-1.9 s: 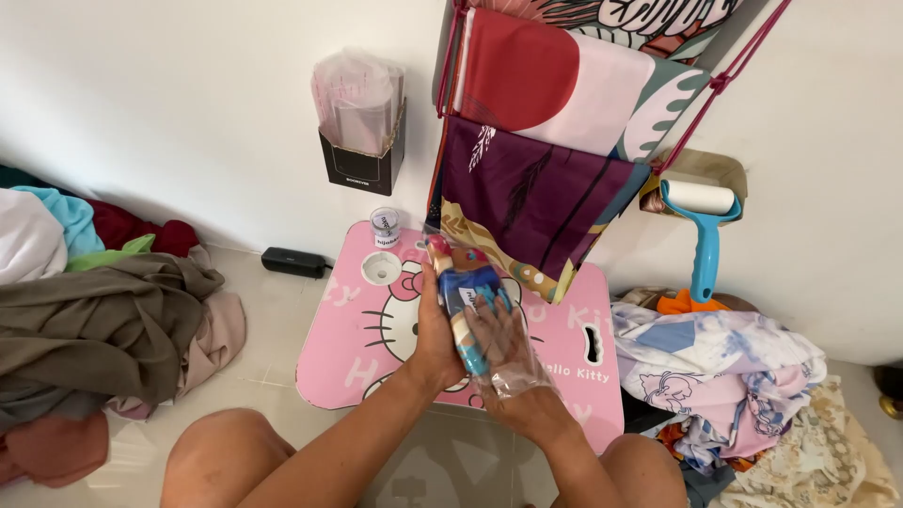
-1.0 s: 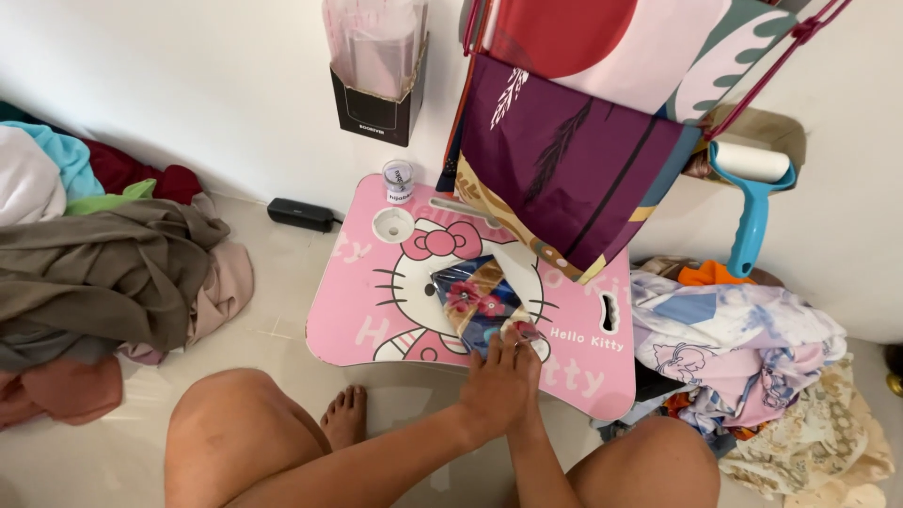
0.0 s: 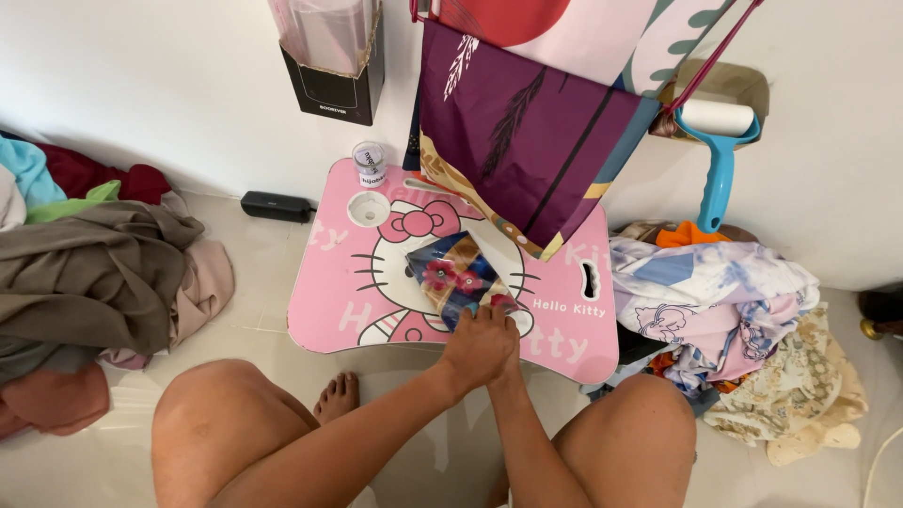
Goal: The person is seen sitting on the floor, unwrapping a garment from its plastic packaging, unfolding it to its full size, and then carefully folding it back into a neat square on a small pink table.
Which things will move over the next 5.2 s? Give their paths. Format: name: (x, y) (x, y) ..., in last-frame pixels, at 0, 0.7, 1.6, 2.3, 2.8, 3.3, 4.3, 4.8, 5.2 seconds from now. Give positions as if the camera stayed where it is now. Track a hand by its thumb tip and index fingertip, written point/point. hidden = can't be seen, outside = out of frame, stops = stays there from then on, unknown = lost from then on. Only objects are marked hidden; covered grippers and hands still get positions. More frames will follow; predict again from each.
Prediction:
blue floral scarf in clear plastic bag: (460, 278) (482, 291) (468, 307) (461, 305) (458, 305) (480, 298) (467, 299) (467, 308) (469, 311)
left hand: (496, 332)/(497, 328) (512, 358)/(505, 346) (444, 347)/(454, 352) (453, 338)/(449, 344) (464, 365)/(464, 349) (476, 352)/(461, 347) (468, 434)/(453, 422) (477, 318)/(472, 290) (474, 313)/(471, 283)
right hand: (507, 327)/(506, 331) (507, 308)/(509, 296) (464, 361)/(474, 313) (454, 362)/(471, 305) (463, 355)/(464, 308) (512, 329)/(506, 329) (463, 341)/(463, 307) (475, 360)/(467, 324) (478, 362)/(475, 330)

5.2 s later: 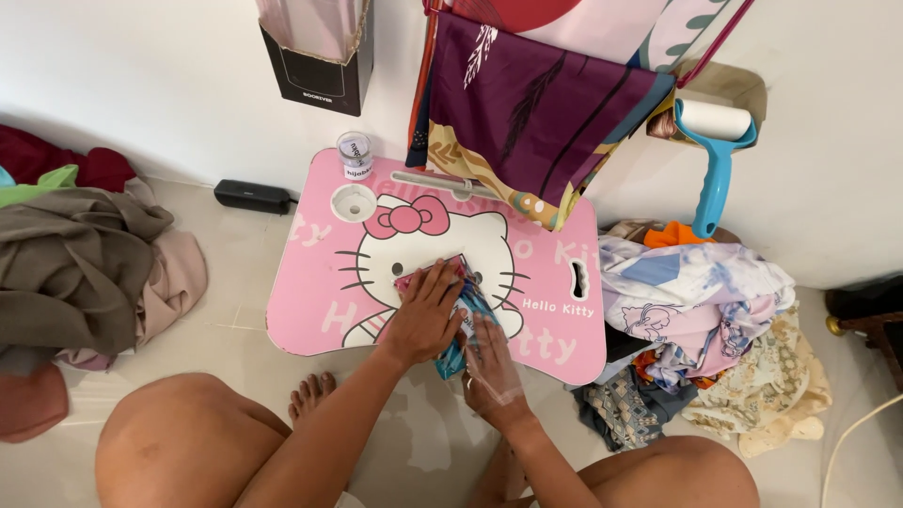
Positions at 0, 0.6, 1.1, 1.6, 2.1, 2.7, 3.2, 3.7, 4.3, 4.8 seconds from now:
blue floral scarf in clear plastic bag: (459, 310) (466, 310) (463, 311) (461, 307) (442, 322) (449, 330) (478, 299) (480, 274) stops
left hand: (463, 313)/(461, 282) (462, 311)/(467, 279) (469, 322)/(474, 292) (469, 316)/(463, 283) (466, 329)/(427, 300) (445, 311)/(439, 276) (453, 291)/(452, 272) (412, 315)/(437, 290) (427, 337)/(439, 322) (431, 330)/(432, 329)
right hand: (467, 363)/(464, 331) (474, 371)/(464, 330) (472, 358)/(473, 324) (502, 378)/(493, 335) (521, 369)/(481, 368) (505, 360)/(503, 360) (536, 307)/(540, 309) (512, 353)/(500, 334) (514, 354)/(504, 337) (511, 345)/(502, 339)

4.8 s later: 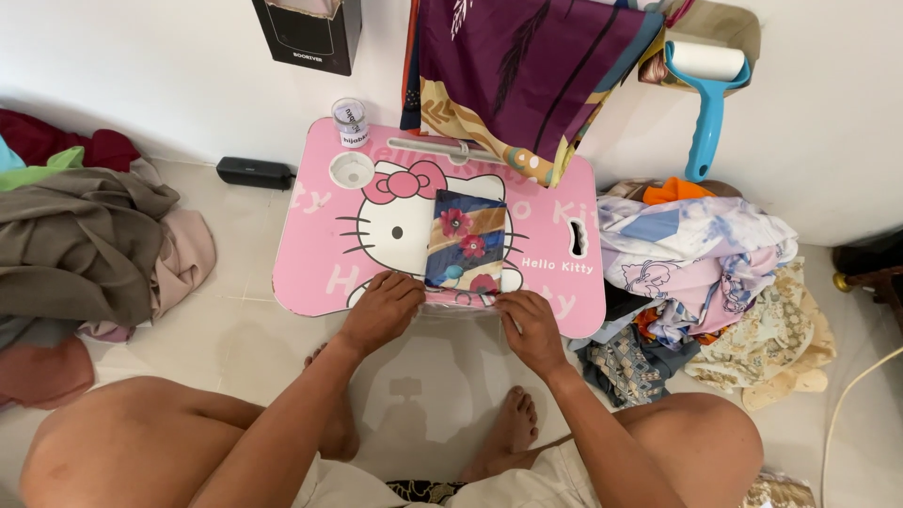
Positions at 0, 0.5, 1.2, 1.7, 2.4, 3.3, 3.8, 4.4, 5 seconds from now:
blue floral scarf in clear plastic bag: (466, 244) (465, 246) (466, 250) (467, 250) (468, 249) (465, 284) (456, 297) (453, 286) (450, 280)
left hand: (421, 300)/(422, 298) (422, 297)/(424, 280) (421, 293)/(422, 286) (424, 290)/(427, 288) (436, 291)/(436, 277) (445, 240)/(433, 233) (441, 250)/(430, 238) (442, 242)/(427, 221) (457, 285)/(450, 251)
right hand: (501, 311)/(492, 306) (504, 301)/(499, 298) (506, 298)/(502, 295) (507, 299)/(499, 296) (497, 304)/(497, 290) (509, 258)/(514, 241) (501, 262)/(508, 256) (497, 288)/(504, 282) (460, 270)/(469, 240)

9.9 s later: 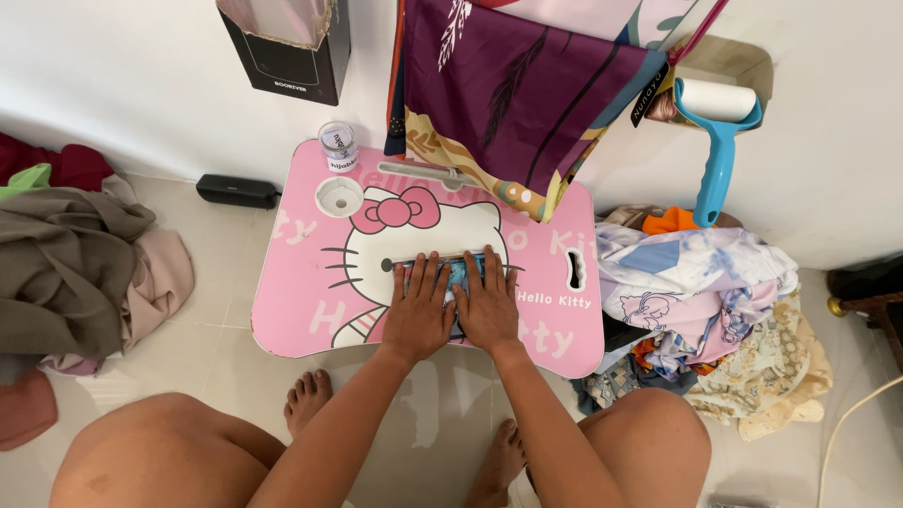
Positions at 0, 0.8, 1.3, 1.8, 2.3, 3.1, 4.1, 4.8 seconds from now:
blue floral scarf in clear plastic bag: (449, 294) (448, 293) (449, 293) (449, 290) (450, 290) (450, 293) (458, 299) (485, 318)
left hand: (452, 302)/(447, 265) (452, 302)/(448, 265) (450, 303)/(452, 266) (449, 303)/(453, 266) (448, 303)/(452, 265) (448, 304)/(452, 266) (452, 302)/(450, 265) (515, 297)/(504, 238)
right hand: (455, 285)/(467, 253) (456, 284)/(469, 252) (453, 288)/(458, 255) (451, 288)/(456, 255) (451, 287)/(456, 255) (451, 288)/(455, 256) (485, 273)/(506, 263) (505, 287)/(513, 266)

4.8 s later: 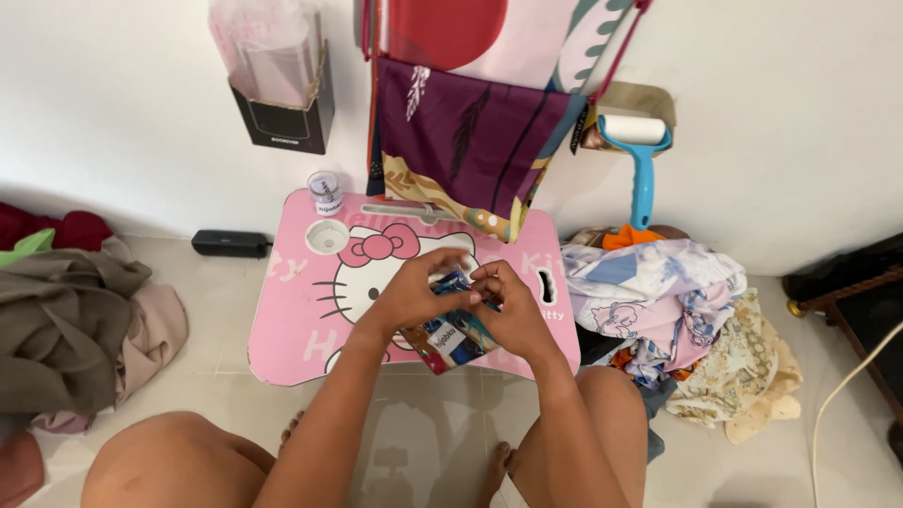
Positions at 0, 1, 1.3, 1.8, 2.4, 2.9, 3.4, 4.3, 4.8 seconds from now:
blue floral scarf in clear plastic bag: (451, 325) outside outside outside outside outside stops
white, lilac and pink patterned scarf: (653, 292) (653, 292) (653, 292) (653, 292) (653, 292) (653, 292) (653, 292) (689, 365) (735, 447)
left hand: (478, 304)/(464, 255) (851, 461)/(812, 435) outside/(740, 500) outside outside outside (841, 489)/(843, 450) outside (737, 493)/(738, 469)
right hand: (469, 297)/(474, 279) outside outside outside outside outside (671, 373)/(682, 368) outside outside

